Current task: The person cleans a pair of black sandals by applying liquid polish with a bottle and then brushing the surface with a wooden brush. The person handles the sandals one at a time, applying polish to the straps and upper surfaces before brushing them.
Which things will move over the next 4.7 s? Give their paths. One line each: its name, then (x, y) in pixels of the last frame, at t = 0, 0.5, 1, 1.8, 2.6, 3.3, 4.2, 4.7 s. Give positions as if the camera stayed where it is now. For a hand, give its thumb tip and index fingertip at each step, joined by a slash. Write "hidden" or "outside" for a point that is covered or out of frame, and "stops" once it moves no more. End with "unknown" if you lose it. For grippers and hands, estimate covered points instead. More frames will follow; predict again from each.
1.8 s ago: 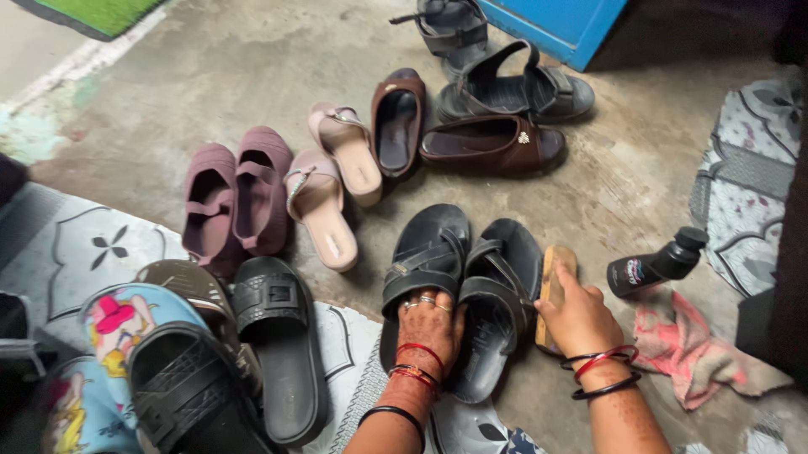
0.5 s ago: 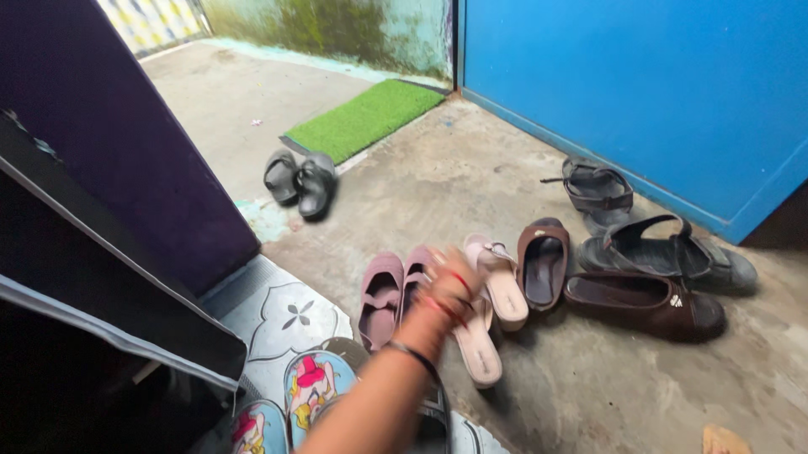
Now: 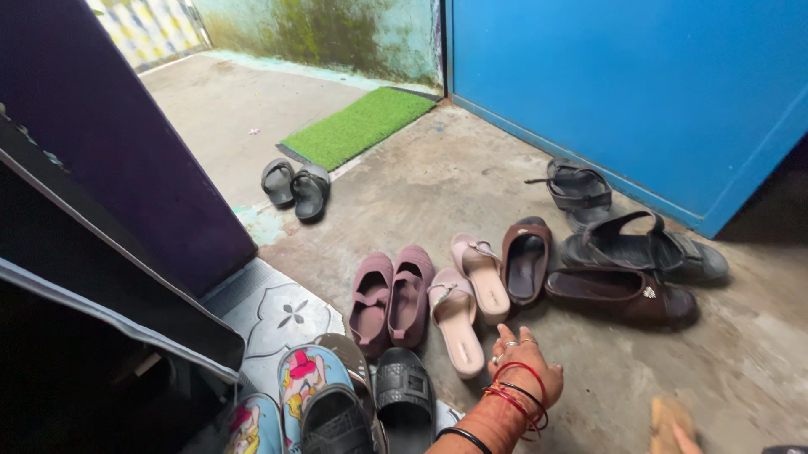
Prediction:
wooden shoe brush: (672, 426) (618, 427) (629, 412) (660, 438) (664, 452) (668, 437) (652, 430) outside
black sandal with ankle strap: (579, 192) (579, 192) (579, 192) (579, 192) (590, 193) (565, 211) (550, 340) (713, 374)
black sandal with ankle strap: (644, 252) (644, 252) (644, 252) (644, 252) (663, 255) (736, 230) (621, 453) outside
left hand: (559, 371)/(519, 327) (601, 417)/(562, 362) (618, 427)/(588, 372) (620, 254)/(625, 220) (595, 243)/(595, 227) (652, 198)/(643, 196) (558, 437)/(546, 428) (696, 371)/(703, 360)
right hand: (643, 430)/(660, 400) (630, 439)/(636, 410) (631, 430)/(643, 405) (693, 449)/(652, 424) outside/(658, 434) (698, 446)/(662, 425) outside/(669, 427) outside

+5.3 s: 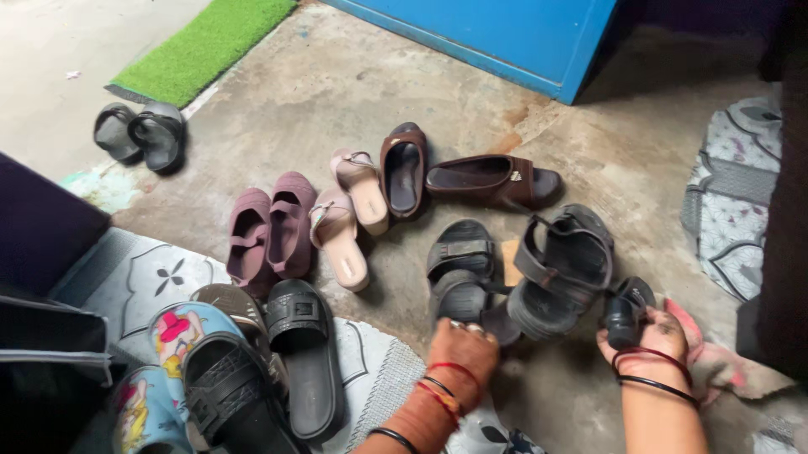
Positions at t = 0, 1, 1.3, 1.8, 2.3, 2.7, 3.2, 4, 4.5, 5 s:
wooden shoe brush: (511, 262) (516, 266) (516, 270) (489, 243) (458, 247) (445, 239) (498, 288) (486, 286) (493, 289) (624, 277)
black liquid polish bottle: (625, 313) (635, 276) (611, 262) (543, 277) (574, 269) (530, 283) (597, 235) (603, 233) (572, 242) (693, 238)
black sandal with ankle strap: (561, 271) (561, 271) (561, 271) (561, 271) (561, 271) (551, 278) (550, 288) stops
black sandal with ankle strap: (463, 284) (421, 278) stops
left hand: (481, 355)/(481, 346) (525, 299)/(521, 270) (533, 289)/(513, 285) (492, 265)/(470, 260) (460, 251)/(450, 248) (447, 243)/(443, 242) (499, 294)/(484, 288) (489, 287)/(479, 288) (497, 294)/(483, 292) (643, 296)/(605, 273)
right hand: (646, 305)/(636, 296) (666, 265)/(642, 253) (635, 243)/(601, 245) (567, 258)/(538, 259) (588, 250)/(562, 253) (539, 259)/(515, 270) (580, 241)/(591, 226) (578, 250)/(591, 238) (562, 250)/(582, 232) (748, 255)/(694, 242)

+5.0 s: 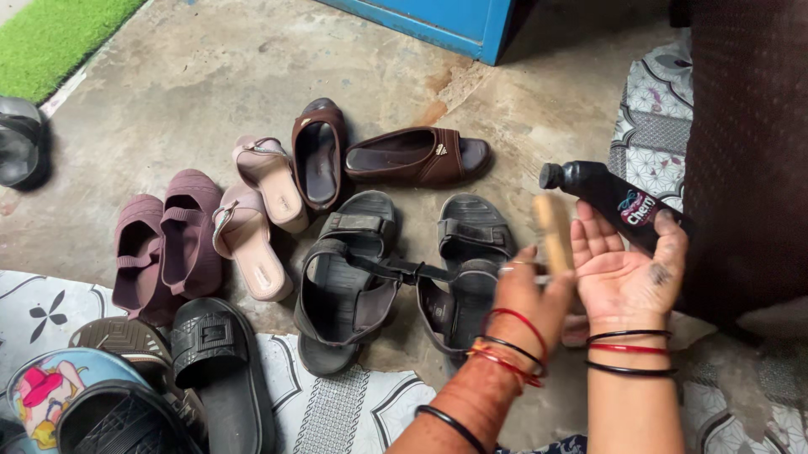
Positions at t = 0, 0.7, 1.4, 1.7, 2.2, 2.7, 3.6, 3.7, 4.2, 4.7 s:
wooden shoe brush: (554, 246) (577, 232) stops
black liquid polish bottle: (615, 202) (479, 227) (490, 244) (569, 261) (567, 268) (582, 271) (569, 267) (584, 266) (585, 249) (454, 213)
black sandal with ankle strap: (470, 275) (449, 298) (453, 295) (456, 296) (462, 291) (467, 285) (467, 276) (468, 275) (465, 278) (451, 292)
left hand: (571, 270)/(534, 248) (463, 380)/(463, 309) (458, 347)/(463, 306) (456, 345)/(460, 308) (458, 398)/(457, 305) (461, 402)/(460, 302) (473, 389)/(460, 294) (474, 389)/(459, 294) (470, 383)/(459, 297) (462, 342)/(457, 297)
right hand: (668, 215)/(616, 204) (465, 229)/(494, 207) (480, 252)/(510, 228) (555, 265)/(586, 249) (569, 266)/(594, 267) (580, 268)/(617, 265) (566, 267)/(604, 255) (570, 263)/(605, 256) (566, 249)/(601, 237) (440, 223)/(457, 189)

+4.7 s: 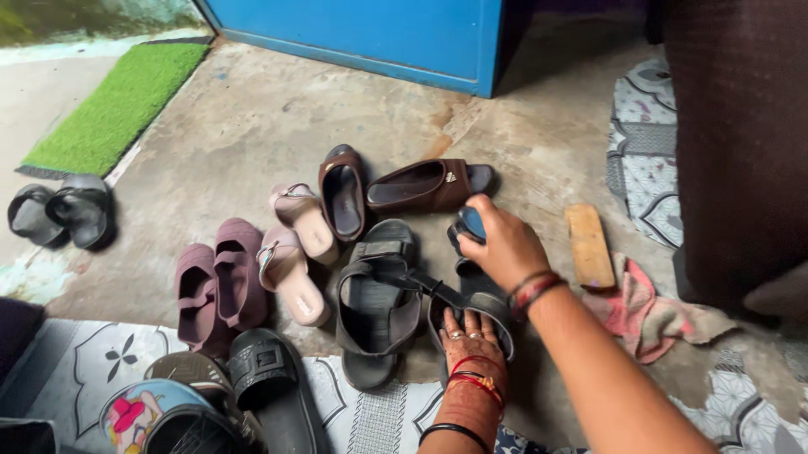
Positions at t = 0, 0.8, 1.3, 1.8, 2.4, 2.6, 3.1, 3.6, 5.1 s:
black liquid polish bottle: (470, 226) (453, 198) (470, 229) (386, 230) (378, 248) (393, 225) (339, 238) (321, 243) (422, 247)
black sandal with ankle strap: (379, 300) (379, 300) (379, 300) (376, 284) (377, 287) (375, 286) (373, 293) (373, 297) (382, 296)
left hand: (490, 348)/(481, 307) (489, 374)/(477, 305) (496, 356)/(478, 313) (390, 329)/(384, 289) (392, 323)/(387, 287) (395, 329)/(386, 288) (397, 324)/(388, 287) (395, 321)/(389, 287) (392, 333)/(389, 299)
right hand: (459, 236)/(470, 204) (446, 214)/(452, 182) (465, 226)/(488, 205) (379, 240)/(392, 213) (382, 257)/(393, 234) (388, 236)/(402, 211) (338, 250)/(341, 221) (324, 258)/(323, 229) (424, 254)/(440, 233)

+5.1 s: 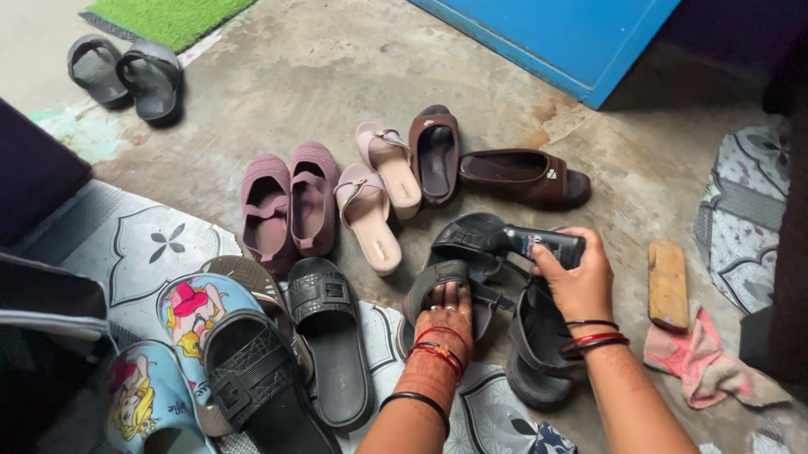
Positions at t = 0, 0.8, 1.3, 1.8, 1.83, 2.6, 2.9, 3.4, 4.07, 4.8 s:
black liquid polish bottle: (538, 245) (545, 234) (542, 258) (526, 255) (529, 258) (621, 246) (631, 275) (579, 283) (532, 280) (529, 279)
left hand: (459, 320)/(461, 286) (449, 321)/(454, 282) (445, 319)/(451, 280) (450, 322)/(453, 280) (451, 322)/(453, 280) (451, 320)/(453, 280) (496, 320)/(488, 280) (499, 295)/(501, 273) (506, 296)/(500, 280) (514, 310)/(518, 294)
right hand: (540, 252)/(562, 237) (544, 239)/(567, 226) (539, 256)/(557, 256) (534, 259)/(549, 262) (533, 259)/(549, 261) (644, 271)/(614, 272) (620, 305)/(616, 286) (555, 307)/(554, 286) (502, 303)/(514, 285) (499, 307)/(503, 294)

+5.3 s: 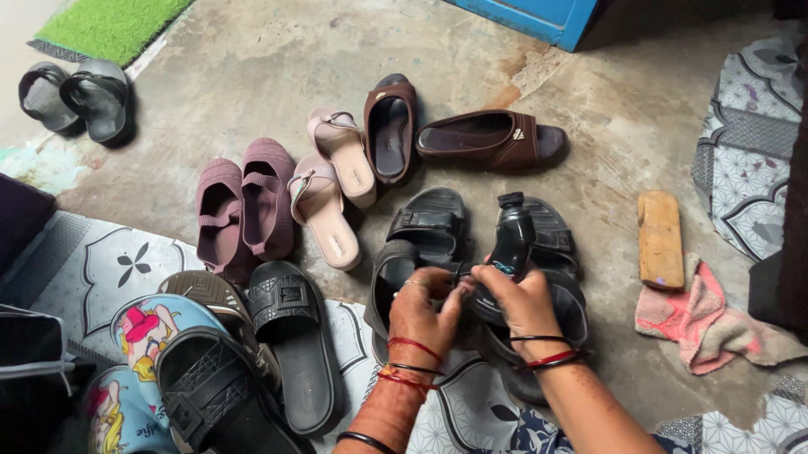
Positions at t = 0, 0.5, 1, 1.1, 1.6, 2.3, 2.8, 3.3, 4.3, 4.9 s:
black liquid polish bottle: (510, 242) (509, 247) (503, 245) (504, 241) (503, 243) (525, 233) (487, 239) (491, 242) (577, 226) (544, 220)
black sandal with ankle strap: (545, 293) (545, 293) (545, 293) (545, 293) (545, 293) (545, 293) (545, 293) (545, 293) (525, 294) (533, 298)
black sandal with ankle strap: (417, 267) (415, 267) (413, 268) (415, 264) (425, 273) (420, 276) (422, 273) (426, 275) (402, 275) (402, 275)
left hand: (460, 289)/(445, 271) (455, 285)/(440, 253) (463, 298)/(457, 251) (459, 295)/(467, 250) (448, 298)/(454, 266) (443, 290)/(443, 247) (413, 258)/(423, 245) (419, 277)/(421, 253) (479, 250)/(469, 238) (500, 281)/(504, 251)
right hand: (478, 269)/(482, 268) (479, 276)/(488, 266) (476, 278)/(487, 265) (476, 280)/(487, 266) (483, 280)/(493, 263) (490, 248)/(497, 230) (458, 272)/(466, 234) (460, 274)/(467, 238) (540, 244)/(548, 237) (527, 245)/(535, 248)

